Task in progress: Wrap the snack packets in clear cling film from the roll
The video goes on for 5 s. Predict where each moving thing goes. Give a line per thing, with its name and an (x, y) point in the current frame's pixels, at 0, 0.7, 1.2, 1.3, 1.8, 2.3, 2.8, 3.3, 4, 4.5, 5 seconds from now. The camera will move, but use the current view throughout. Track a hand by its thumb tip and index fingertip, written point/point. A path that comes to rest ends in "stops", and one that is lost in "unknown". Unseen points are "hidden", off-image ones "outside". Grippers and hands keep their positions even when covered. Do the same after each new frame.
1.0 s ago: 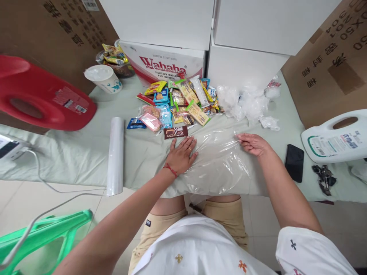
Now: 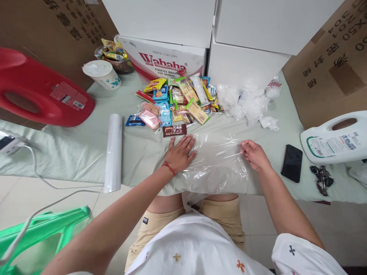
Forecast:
green-edged cracker packets: (197, 112) (197, 112) (197, 112) (197, 112) (197, 112) (197, 112) (196, 111) (186, 91) (211, 151) (210, 162) (208, 160)
left hand: (195, 151)/(197, 139) (195, 151)/(196, 139) (195, 151)/(196, 139) (195, 151)/(196, 139) (195, 151)/(196, 139) (195, 151)/(196, 138) (200, 161)/(200, 144) (199, 160)/(200, 145) (199, 159)/(199, 143) (193, 153)/(196, 141) (194, 153)/(197, 141)
right hand: (239, 142)/(241, 146) (242, 164)/(244, 164) (243, 154)/(244, 155) (246, 156)/(247, 158) (247, 154)/(251, 158) (244, 160)/(248, 164) (196, 122)/(203, 110) (183, 101)/(194, 94) (215, 163)/(220, 151) (214, 171)/(219, 157) (207, 169)/(208, 152)

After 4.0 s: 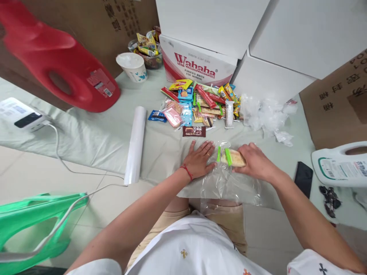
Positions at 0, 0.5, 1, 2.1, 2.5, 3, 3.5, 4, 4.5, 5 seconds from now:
clear cling film sheet: (227, 176) (227, 176) (227, 176) (227, 171) (227, 173) (229, 164) (230, 158) (227, 158) (229, 161) (233, 167)
green-edged cracker packets: (232, 157) (226, 167) (225, 165) (230, 168) (230, 168) (230, 168) (231, 166) (231, 165) (230, 163) (230, 167)
left hand: (216, 163)/(217, 147) (210, 156)/(214, 144) (211, 156)/(214, 145) (195, 198)/(209, 199) (203, 195)/(211, 194) (200, 156)/(199, 165) (219, 170)/(225, 165) (229, 175)/(235, 170) (222, 174)/(227, 173) (210, 165)/(204, 164)
right hand: (233, 169)/(239, 158) (228, 177)/(234, 164) (222, 173)/(225, 157) (254, 203)/(256, 186) (257, 199)/(252, 198) (252, 157)/(249, 159) (255, 156)/(248, 153) (226, 142)/(224, 132) (235, 173)/(223, 166) (234, 181)/(227, 167)

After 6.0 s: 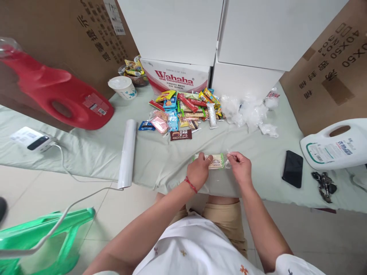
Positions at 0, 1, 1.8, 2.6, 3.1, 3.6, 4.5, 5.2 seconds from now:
cling film roll: (128, 154) (128, 154) (128, 154) (128, 154) (145, 162) (189, 165) (198, 157) (203, 160)
clear cling film sheet: (214, 161) (210, 161) (268, 165) (284, 105) stops
green-edged cracker packets: (214, 161) (210, 161) (269, 165) (284, 105) stops
left hand: (207, 163)/(210, 159) (204, 174)/(211, 161) (202, 172)/(206, 165) (112, 158)/(113, 163) (153, 178)/(145, 175) (182, 179)/(189, 187) (197, 180)/(193, 182) (197, 185)/(192, 183)
right hand: (226, 154)/(225, 156) (217, 169)/(212, 156) (273, 164)/(276, 165) (234, 178)/(231, 175) (180, 177)/(180, 170) (187, 170)/(183, 166) (205, 157)/(205, 167) (211, 152)/(210, 157)

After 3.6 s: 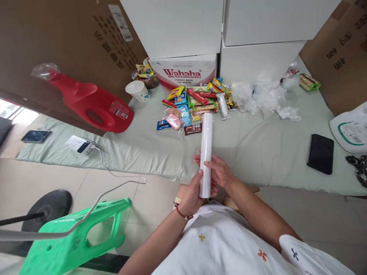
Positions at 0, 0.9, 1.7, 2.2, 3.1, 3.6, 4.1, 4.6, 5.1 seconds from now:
cling film roll: (206, 155) (213, 147) (219, 150) (218, 154) (217, 156) (210, 160) (205, 164) (195, 164) (188, 160)
left hand: (201, 168)/(208, 176) (215, 169)/(211, 172) (215, 173)/(210, 173) (213, 175)/(209, 175) (202, 163)/(211, 166) (211, 153)/(214, 152) (212, 154)/(206, 153) (204, 157)/(195, 154) (199, 151)/(191, 148)
right hand: (205, 160)/(200, 156) (220, 147)/(221, 157) (226, 142)/(226, 147) (227, 142)/(225, 147) (217, 140)/(217, 149) (221, 136)/(221, 148) (257, 127)/(258, 136) (259, 134)/(261, 142) (264, 136)/(265, 143)

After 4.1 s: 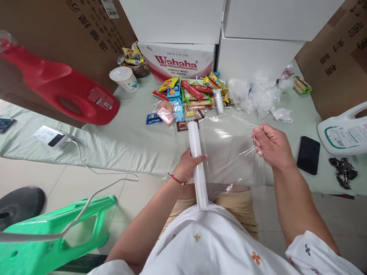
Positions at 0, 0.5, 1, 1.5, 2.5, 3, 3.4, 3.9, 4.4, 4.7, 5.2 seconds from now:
cling film roll: (198, 164) (188, 163) (180, 158) (186, 160) (162, 162) (143, 148) (128, 138) (125, 141) stops
clear cling film sheet: (231, 153) (228, 153) (225, 154) (230, 157) (233, 156) (225, 153) (225, 153) (225, 153) (225, 153) (223, 155) (222, 157)
left hand: (205, 153)/(199, 152) (197, 156)/(187, 152) (192, 150)/(183, 146) (193, 148)/(185, 148) (159, 152)/(155, 157) unknown
right hand: (254, 128)/(253, 138) (254, 135)/(255, 143) (258, 137)/(258, 143) (284, 123)/(280, 124) (221, 147)/(220, 135) (221, 148)/(221, 135) (221, 148)/(221, 136) (220, 148)/(219, 135) (262, 135)/(262, 129) (241, 135)/(239, 128) (194, 108)/(198, 96)

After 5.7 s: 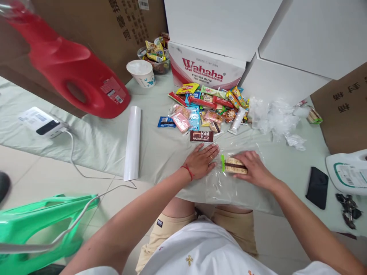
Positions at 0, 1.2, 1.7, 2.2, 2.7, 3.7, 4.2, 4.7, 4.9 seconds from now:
clear cling film sheet: (235, 176) (235, 176) (235, 176) (235, 176) (235, 176) (242, 173) (239, 178) stops
green-edged cracker packet with brown stripe: (235, 165) (231, 170) (232, 177) (234, 176) (233, 176) (234, 169) stops
green-edged cracker packet: (213, 92) (240, 145) (230, 175) (234, 173) (233, 173) (234, 165) stops
long red snack packet: (224, 102) (226, 137) (227, 144) (220, 134) (216, 112) stops
left hand: (216, 163)/(221, 152) (215, 162)/(221, 152) (215, 163)/(220, 151) (215, 164)/(219, 151) (215, 163)/(218, 149) (215, 153)/(217, 139) (213, 161)/(220, 159) (214, 186)/(225, 179) (213, 182)/(224, 179)
right hand: (233, 175)/(232, 157) (239, 156)/(238, 141) (236, 182)/(231, 169) (225, 137)/(225, 132) (236, 183)/(230, 166) (236, 151)/(231, 139) (249, 158)/(245, 160) (258, 204)/(251, 196) (262, 198)/(256, 199)

